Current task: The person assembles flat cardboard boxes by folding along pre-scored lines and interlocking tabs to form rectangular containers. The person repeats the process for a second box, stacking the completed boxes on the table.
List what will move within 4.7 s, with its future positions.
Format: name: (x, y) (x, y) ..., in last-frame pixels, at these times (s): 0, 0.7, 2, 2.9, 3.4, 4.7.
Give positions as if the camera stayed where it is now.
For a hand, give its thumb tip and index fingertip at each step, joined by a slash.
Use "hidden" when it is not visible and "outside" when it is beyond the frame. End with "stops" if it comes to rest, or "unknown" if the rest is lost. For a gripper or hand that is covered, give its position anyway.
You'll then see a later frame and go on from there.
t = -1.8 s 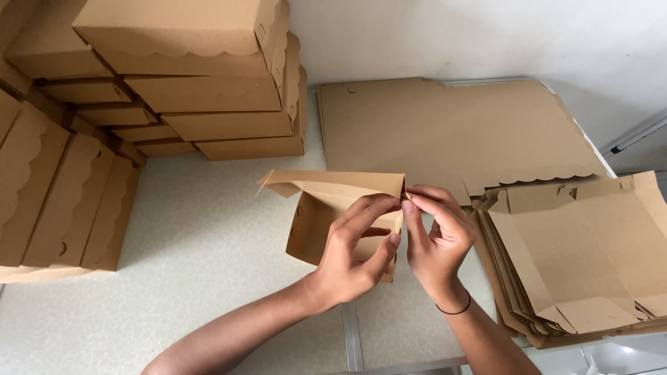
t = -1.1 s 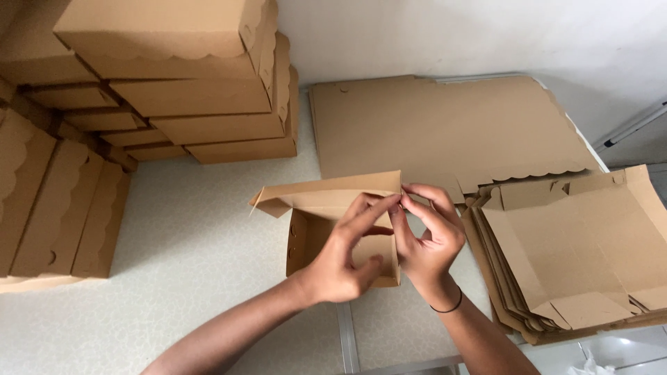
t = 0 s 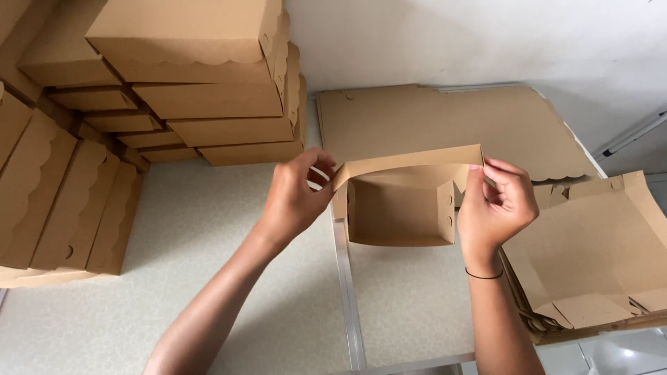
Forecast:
small brown cardboard box: (401, 196) (418, 203) (421, 195) (423, 201) (425, 199) (432, 209)
left hand: (335, 184)/(332, 166) (369, 194)/(374, 193) (369, 200)/(366, 201) (374, 204)/(370, 206) (376, 206)/(371, 210) (377, 204)/(379, 201)
right hand: (481, 164)/(485, 167) (403, 205)/(402, 204) (381, 206)/(378, 200) (382, 206)/(386, 200) (382, 206)/(381, 208) (394, 211)/(395, 210)

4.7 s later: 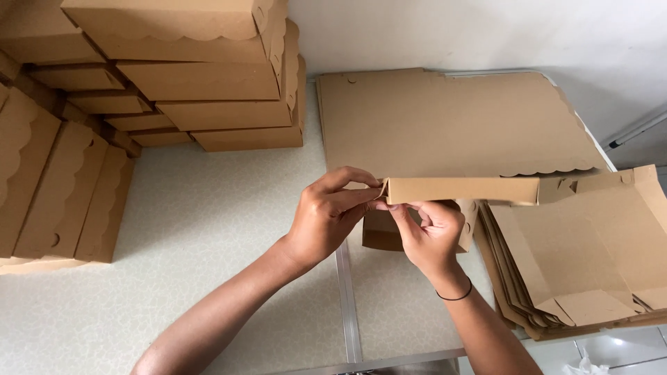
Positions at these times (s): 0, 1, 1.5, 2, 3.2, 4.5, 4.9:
small brown cardboard box: (438, 203) (427, 209) (378, 196) (375, 187) (369, 157) (373, 136) (376, 131)
left hand: (380, 197)/(383, 193) (362, 195)/(370, 179) (322, 166)/(331, 134) (323, 157)/(333, 136) (339, 164)/(309, 137) (337, 144)/(329, 153) (339, 146)/(331, 156)
right hand: (397, 203)/(398, 202) (381, 186)/(378, 191) (375, 211)/(369, 211) (446, 171)/(447, 159) (400, 177)/(415, 166) (421, 161)/(422, 162) (430, 161)/(426, 162)

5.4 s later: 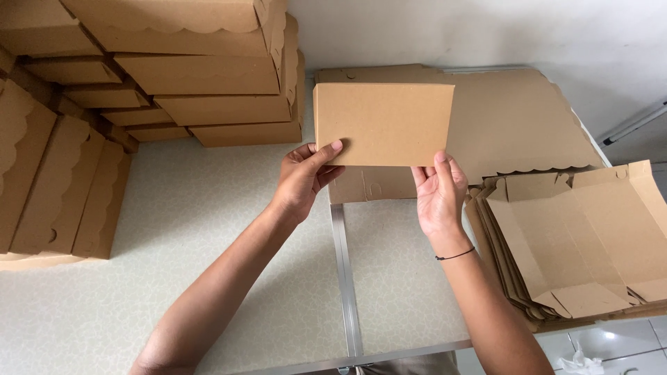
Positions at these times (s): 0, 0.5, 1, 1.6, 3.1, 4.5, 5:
small brown cardboard box: (382, 124) (389, 124) (393, 126) (380, 124) (371, 137) (375, 134) (225, 200)
left hand: (341, 140)/(331, 152) (349, 146)/(336, 156) (346, 146)/(338, 152) (325, 130)/(324, 142) (308, 122)/(323, 131) (358, 199)/(360, 195) (341, 189)/(342, 186)
right hand: (440, 155)/(434, 152) (441, 155)/(439, 154) (435, 164)/(446, 143) (413, 172)/(423, 150) (383, 170)/(384, 165) (387, 178)/(406, 136) (203, 157)/(236, 130)

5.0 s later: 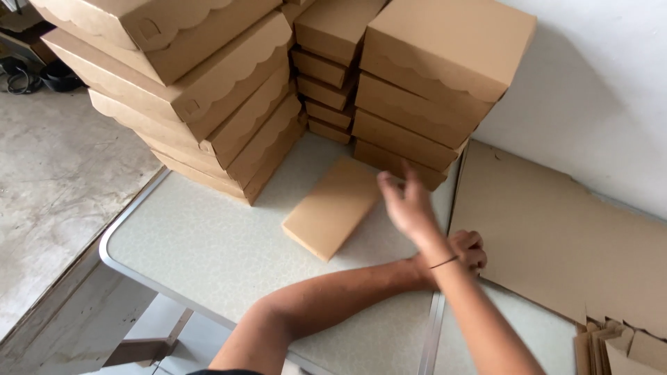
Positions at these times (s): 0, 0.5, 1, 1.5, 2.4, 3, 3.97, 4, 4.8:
small brown cardboard box: (333, 206) (312, 169) (307, 160) (301, 164) stops
foldable brown cardboard box blank: (641, 356) (641, 356) (641, 356) (641, 356) outside outside (533, 217) stops
left hand: (459, 254)/(460, 252) (447, 252)/(447, 249) (465, 265)/(465, 261) (491, 275)/(492, 274) (478, 274)/(481, 272) (485, 272)/(484, 264) (459, 237)/(464, 225) (459, 236)/(464, 223) (471, 248)/(471, 241)
right hand: (380, 173)/(404, 162) (305, 207)/(308, 178) (296, 201)/(314, 158) (462, 279)/(478, 232) outside outside (514, 258)/(511, 249) (513, 256)/(511, 248) (511, 277)/(514, 259)

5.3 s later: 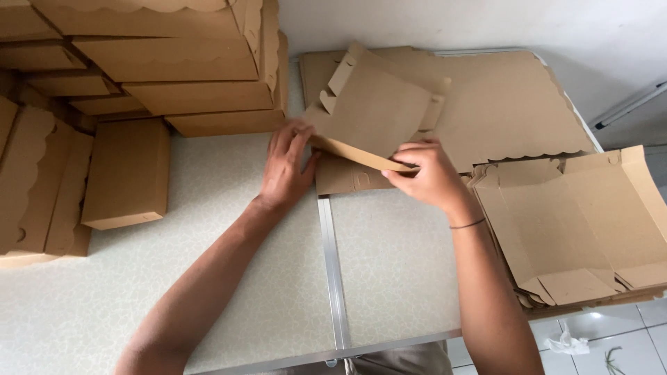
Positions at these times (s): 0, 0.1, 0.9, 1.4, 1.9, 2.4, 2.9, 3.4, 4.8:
foldable brown cardboard box blank: (377, 109) (373, 111) (376, 123) (382, 112) (331, 86) (342, 91) (341, 91) (337, 92) (353, 111)
left hand: (318, 151)/(313, 130) (330, 157)/(322, 127) (344, 182)/(336, 176) (361, 191)/(361, 185) (347, 164)/(346, 150) (338, 158)/(337, 147) (342, 167)/(347, 155) (334, 167)/(342, 153) (341, 165)/(348, 155)
right hand: (388, 169)/(398, 175) (370, 165)/(369, 168) (376, 155)/(376, 148) (367, 172)/(360, 151) (352, 162)/(361, 150) (355, 156)/(362, 167) (358, 153)/(364, 165) (354, 161)/(353, 159) (359, 158)/(384, 139)

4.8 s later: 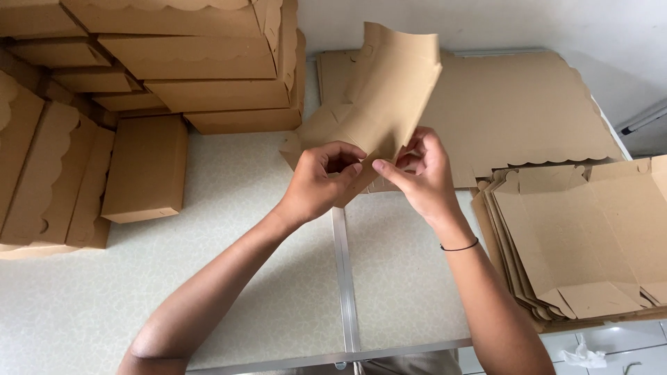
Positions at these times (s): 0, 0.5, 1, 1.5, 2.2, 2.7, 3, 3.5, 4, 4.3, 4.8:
foldable brown cardboard box blank: (373, 112) (373, 111) (346, 116) (341, 124) (326, 125) (331, 126) (332, 127) (328, 130) (363, 128) (409, 112) (349, 146)
left hand: (358, 166)/(365, 156) (355, 154)/(361, 149) (351, 157)/(354, 149) (351, 160)/(352, 149) (356, 162)/(352, 159) (364, 163)/(357, 161) (367, 165)/(363, 160) (367, 165)/(361, 167) (361, 159)/(375, 136) (360, 236)/(375, 177) (370, 182)/(371, 170)
right hand: (377, 159)/(403, 140) (385, 153)/(401, 122) (392, 161)/(368, 150) (378, 168)/(361, 159) (364, 162)/(364, 152) (372, 156)/(379, 145) (373, 159)/(380, 154) (373, 166)/(379, 169) (353, 212)/(439, 144) (531, 130)/(500, 94) (408, 172)/(459, 98)

